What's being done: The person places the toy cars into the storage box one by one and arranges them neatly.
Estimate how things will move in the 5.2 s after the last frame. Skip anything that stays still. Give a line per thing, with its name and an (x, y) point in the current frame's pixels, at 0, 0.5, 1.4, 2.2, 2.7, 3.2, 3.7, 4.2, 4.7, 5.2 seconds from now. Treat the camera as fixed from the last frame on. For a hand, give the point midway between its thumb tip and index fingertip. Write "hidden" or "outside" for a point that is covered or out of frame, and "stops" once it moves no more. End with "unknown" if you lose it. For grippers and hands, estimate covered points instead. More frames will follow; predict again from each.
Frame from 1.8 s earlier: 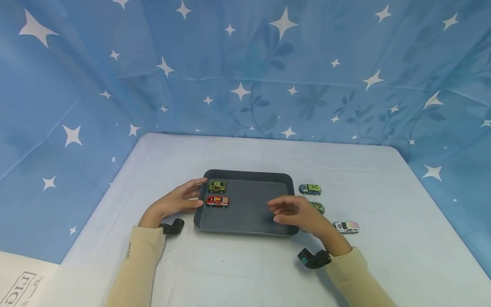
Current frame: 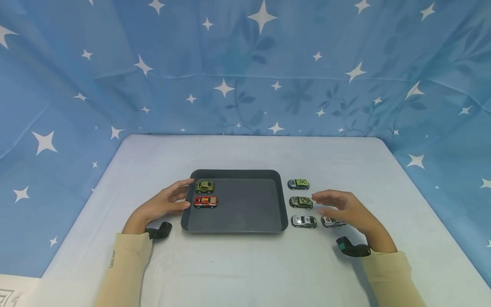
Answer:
white and pink toy car: (334, 222) (334, 222) (334, 222) (334, 220) (331, 214) (324, 211) (316, 210) (305, 209) (294, 209) (281, 211)
right hand: (320, 205) (331, 210) (333, 220) (334, 223) (332, 218) (326, 214) (318, 212) (309, 211) (298, 211) (286, 212)

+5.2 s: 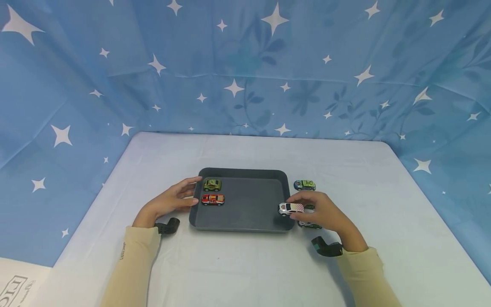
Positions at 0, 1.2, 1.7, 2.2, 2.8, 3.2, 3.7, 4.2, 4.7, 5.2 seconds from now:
white and pink toy car: (291, 208) (264, 211) (252, 212) (243, 213) (232, 213) (226, 213) (219, 213) (214, 214) (210, 213) (208, 213)
right hand: (294, 211) (265, 214) (253, 215) (245, 216) (233, 217) (227, 216) (220, 216) (214, 216) (211, 216) (210, 216)

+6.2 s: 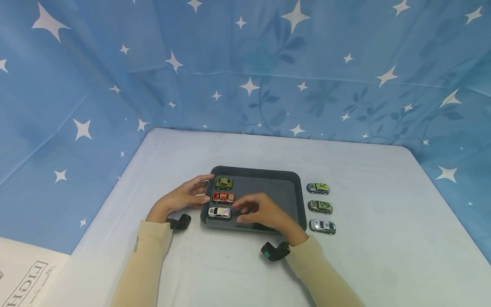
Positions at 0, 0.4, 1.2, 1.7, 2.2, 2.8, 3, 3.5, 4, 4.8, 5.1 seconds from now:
right hand: (238, 215) (249, 215) (273, 211) (284, 208) (295, 207) (311, 203) (314, 200) (320, 193) (325, 187) stops

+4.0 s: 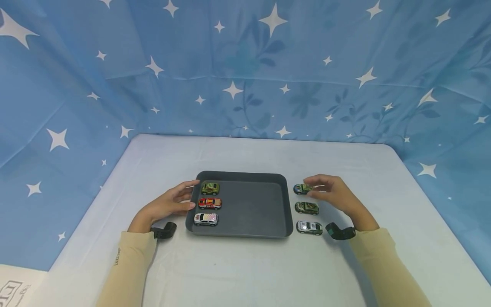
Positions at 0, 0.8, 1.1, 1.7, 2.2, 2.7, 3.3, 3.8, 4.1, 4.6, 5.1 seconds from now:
blue and lime green toy car: (304, 189) (304, 189) (304, 188) (306, 187) (305, 183) (297, 182) (281, 181) (266, 180) (260, 181) (251, 182) (246, 184)
right hand: (311, 188) (311, 187) (310, 189) (312, 189) (311, 185) (302, 183) (287, 183) (272, 181) (266, 182) (257, 183) (252, 185)

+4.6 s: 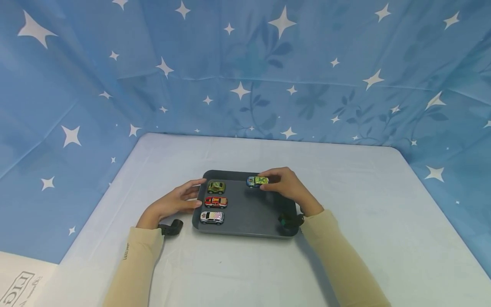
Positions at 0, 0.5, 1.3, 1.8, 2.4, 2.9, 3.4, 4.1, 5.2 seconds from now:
blue and lime green toy car: (258, 181) (253, 183) (248, 187) stops
right hand: (263, 183) (258, 184) (253, 188) (253, 188) (256, 186) (261, 188) (269, 191) (281, 193) (305, 198)

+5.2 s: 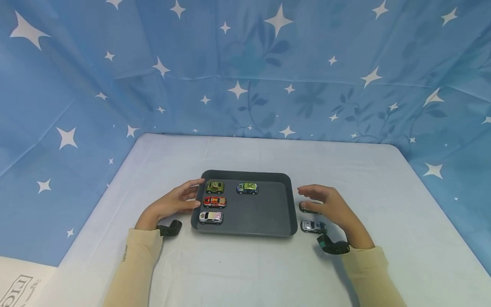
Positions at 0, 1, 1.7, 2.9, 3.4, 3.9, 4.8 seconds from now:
green camouflage toy car: (309, 207) (309, 207) (312, 206) (306, 202) (297, 200) (284, 200) (264, 202)
right hand: (305, 197) (316, 206) (318, 210) (312, 204) (302, 203) (290, 202) (270, 203)

